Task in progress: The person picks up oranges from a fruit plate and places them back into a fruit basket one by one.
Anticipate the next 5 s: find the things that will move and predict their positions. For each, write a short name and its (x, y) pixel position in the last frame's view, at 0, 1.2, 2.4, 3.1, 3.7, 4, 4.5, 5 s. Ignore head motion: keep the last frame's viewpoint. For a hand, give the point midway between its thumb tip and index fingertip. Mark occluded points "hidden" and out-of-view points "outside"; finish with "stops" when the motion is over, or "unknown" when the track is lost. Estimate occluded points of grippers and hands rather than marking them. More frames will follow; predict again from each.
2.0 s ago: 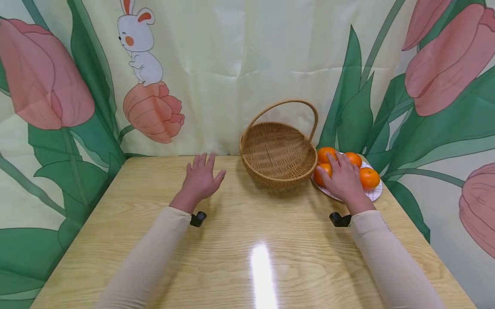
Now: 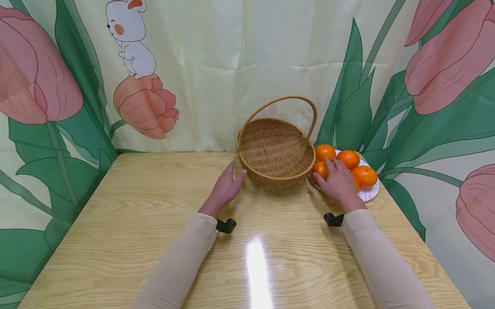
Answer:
orange: (322, 172) (321, 171) (326, 162) (324, 154) (313, 150) (305, 153) (297, 160) (292, 164)
right hand: (323, 166) (319, 168) (327, 161) (328, 151) (315, 150) (308, 152) (296, 160) (291, 164)

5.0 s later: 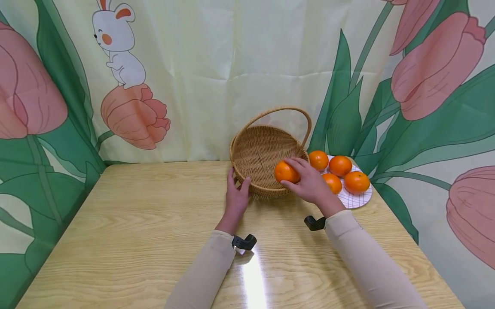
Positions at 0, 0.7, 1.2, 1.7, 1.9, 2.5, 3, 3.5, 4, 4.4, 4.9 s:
orange: (287, 173) (264, 176) stops
orange: (331, 184) (331, 184) (331, 184) (331, 184) (331, 184) (331, 184) (327, 187) (326, 186) (323, 183) (322, 177) (322, 172)
right hand: (286, 171) (289, 171) (306, 170) (315, 173) (317, 175) (322, 181) (324, 184) (324, 185) (323, 181) (323, 175) (322, 169)

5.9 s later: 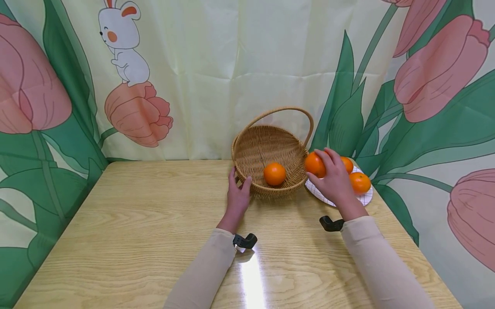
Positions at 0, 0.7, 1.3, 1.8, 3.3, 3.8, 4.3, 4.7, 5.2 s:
orange: (316, 165) (305, 163) (298, 165) (290, 173) (275, 161) stops
right hand: (315, 163) (303, 161) (295, 164) (292, 165) (321, 169) (330, 169) (338, 169) (344, 171) (350, 175)

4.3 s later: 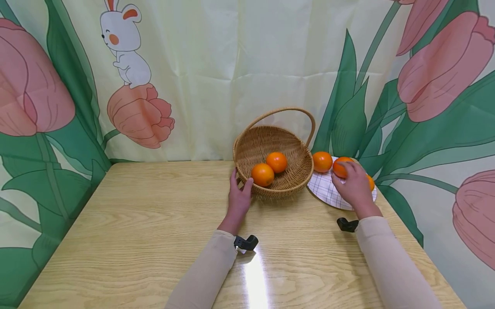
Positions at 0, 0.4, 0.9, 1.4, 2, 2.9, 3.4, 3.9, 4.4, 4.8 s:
orange: (364, 184) (364, 184) (364, 184) (359, 181) (358, 182) (352, 178) (345, 174) (338, 168) (328, 163) (319, 161)
right hand: (340, 170) (347, 171) (353, 175) (356, 179) (357, 182) (352, 177) (346, 173) (339, 166) (329, 161) (320, 161)

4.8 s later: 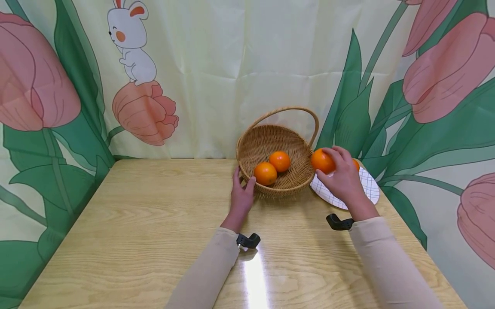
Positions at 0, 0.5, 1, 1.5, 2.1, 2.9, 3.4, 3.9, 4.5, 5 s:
orange: (323, 160) (312, 162) (300, 167) (295, 171) (285, 178) stops
right hand: (324, 161) (312, 163) (299, 167) (294, 171) (297, 172) (310, 170) (317, 167) (323, 165) (333, 164) (337, 163)

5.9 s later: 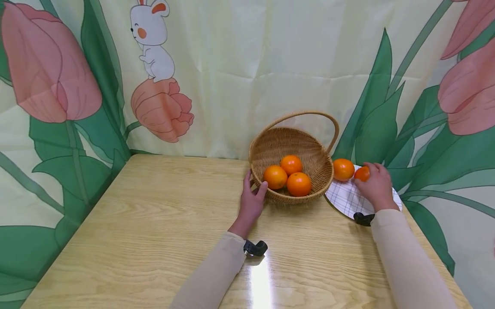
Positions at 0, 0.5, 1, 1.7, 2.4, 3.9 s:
orange: (366, 174) (365, 175) (365, 177) (365, 177) (361, 177) (344, 164)
right hand: (364, 172) (364, 174) (364, 177) (365, 178) (360, 176) (345, 164)

